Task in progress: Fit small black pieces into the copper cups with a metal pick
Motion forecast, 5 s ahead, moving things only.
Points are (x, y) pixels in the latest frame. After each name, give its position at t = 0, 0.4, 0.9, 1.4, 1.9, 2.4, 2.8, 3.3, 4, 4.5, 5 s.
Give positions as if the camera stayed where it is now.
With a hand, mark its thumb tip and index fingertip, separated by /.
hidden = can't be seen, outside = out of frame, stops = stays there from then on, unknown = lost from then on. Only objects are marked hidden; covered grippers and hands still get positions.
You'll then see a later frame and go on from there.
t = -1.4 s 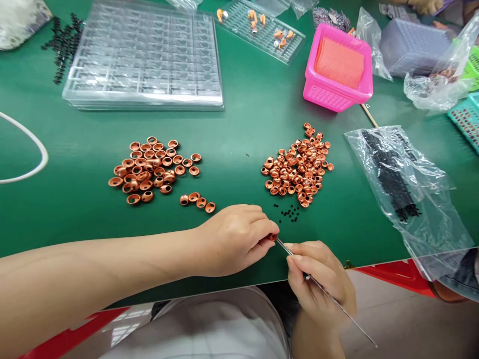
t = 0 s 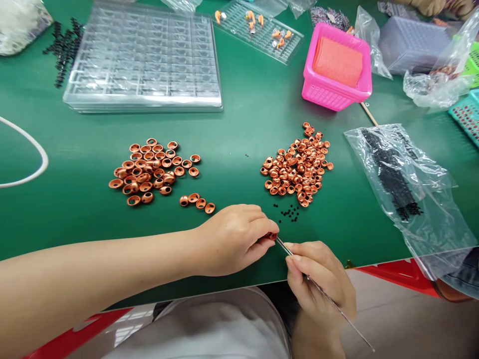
metal tweezers: (323, 292) (324, 291) (325, 291) (325, 290) (330, 293) stops
left hand: (274, 238)/(277, 238) (273, 238)/(276, 239) (273, 237)/(277, 238) (276, 238)/(274, 239) (276, 240)/(278, 243) (278, 240)/(281, 241) (277, 239)/(281, 239) (278, 240)/(281, 240) (269, 244)/(275, 249) (277, 241)/(282, 243) (277, 241)/(283, 242)
right hand: (292, 259)/(293, 263) (294, 259)/(295, 264) (293, 259)/(294, 262) (293, 259)/(294, 262) (296, 262)/(300, 264) (297, 260)/(300, 263) (299, 261)/(302, 264) (296, 260)/(300, 262) (299, 263)/(299, 266) (295, 263)/(299, 265) (298, 263)/(303, 265)

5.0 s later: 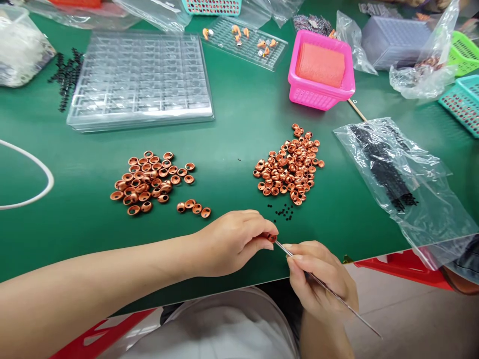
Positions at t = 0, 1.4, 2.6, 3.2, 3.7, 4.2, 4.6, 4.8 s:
metal tweezers: (327, 288) (327, 287) (330, 290) (330, 290) (344, 289) (306, 304) (298, 302) (296, 301)
copper cup: (272, 238) (271, 239) (274, 237) (273, 238) (274, 238) (272, 247) (273, 253) (272, 255)
left hand: (272, 240)/(277, 241) (270, 240)/(277, 242) (273, 241)/(277, 240) (273, 240)/(278, 242) (274, 242)/(279, 242) (272, 252)/(279, 254) (273, 259)/(277, 262) (273, 259)/(277, 263)
right hand: (294, 261)/(296, 262) (293, 260)/(294, 260) (295, 262)/(297, 261) (295, 261)/(298, 261) (321, 269)/(316, 261) (296, 264)/(284, 254) (285, 270)/(274, 262) (283, 268)/(272, 262)

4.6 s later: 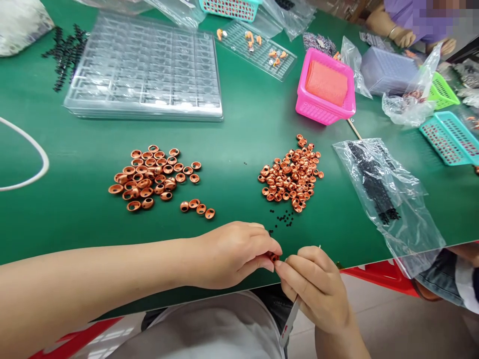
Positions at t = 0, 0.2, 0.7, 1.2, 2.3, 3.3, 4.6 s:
metal tweezers: (296, 305) (294, 304) (291, 302) (288, 303) (289, 295) (287, 297) (290, 265)
left hand: (276, 263)/(279, 266) (276, 263)/(278, 267) (273, 263)/(276, 269) (271, 263)/(278, 269) (273, 260)/(279, 264) (270, 260)/(276, 265) (205, 185)/(216, 176)
right hand: (284, 274)/(275, 266) (281, 272)/(273, 266) (283, 278)/(270, 267) (281, 281)/(267, 274) (280, 272)/(271, 264) (277, 276)/(267, 266) (286, 245)/(284, 247)

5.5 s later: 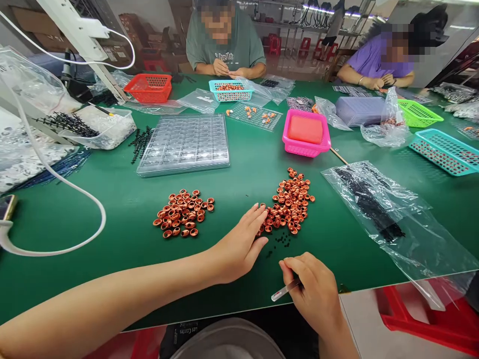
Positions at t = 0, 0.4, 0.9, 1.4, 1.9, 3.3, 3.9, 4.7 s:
metal tweezers: (290, 286) (324, 279) (330, 292) (335, 293) (334, 273) (317, 280) (313, 283) (310, 289)
copper cup: hidden hidden (247, 231) hidden hidden (254, 252) stops
left hand: (263, 238)/(270, 213) (248, 237)/(253, 220) (246, 236)/(245, 233) (244, 246)/(251, 254) (244, 254)/(254, 256) (252, 255)/(256, 256) stops
right hand: (285, 266)/(283, 265) (308, 264)/(310, 259) (316, 262)/(318, 259) (320, 264)/(319, 261) (323, 257)/(308, 259) (294, 271)/(295, 266) (289, 272)/(289, 268) (288, 275)/(287, 270)

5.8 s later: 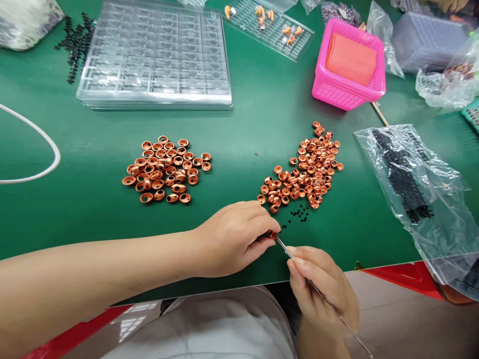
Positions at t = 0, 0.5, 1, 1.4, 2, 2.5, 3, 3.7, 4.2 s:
metal tweezers: (322, 295) (317, 297) (319, 298) (322, 298) (326, 293) (330, 298) (348, 286) (340, 287) (350, 264)
copper cup: (272, 235) (273, 234) (273, 235) (273, 235) (273, 237) (274, 245) (250, 226) hidden hidden
copper cup: (261, 199) (261, 199) (261, 199) (261, 199) (261, 199) (261, 199) (261, 199) (261, 200) (272, 229)
left hand: (275, 237)/(278, 237) (275, 237)/(277, 236) (275, 237)/(278, 236) (275, 237)/(278, 237) (275, 238)/(277, 239) (273, 244)/(277, 248) (246, 225)/(252, 230) (265, 208)/(261, 197) (270, 234)/(274, 233)
right hand: (294, 266)/(295, 266) (290, 266)/(290, 266) (290, 267)/(294, 266) (292, 266)/(295, 266) (295, 264)/(298, 264) (298, 270)/(300, 270) (312, 265)/(322, 266) (305, 264)/(311, 265) (317, 249)/(321, 246)

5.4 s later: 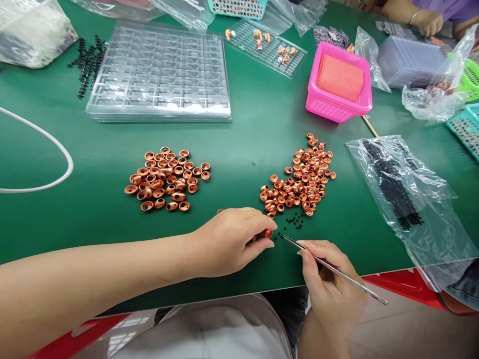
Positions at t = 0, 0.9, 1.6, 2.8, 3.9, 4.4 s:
metal tweezers: (335, 270) (328, 291) (324, 294) (325, 298) (329, 296) (333, 291)
copper cup: (268, 233) (268, 243) (268, 242) (271, 241) (271, 247) (274, 245)
left hand: (270, 241)/(274, 235) (275, 253)/(269, 245) (273, 251)/(271, 245) (270, 245)/(274, 244) (271, 246)/(277, 252) (275, 247)/(281, 247)
right hand: (304, 254)/(309, 251) (295, 267)/(298, 267) (290, 269)/(293, 268) (293, 269)/(297, 270) (297, 272)/(299, 271) (299, 269)/(309, 270)

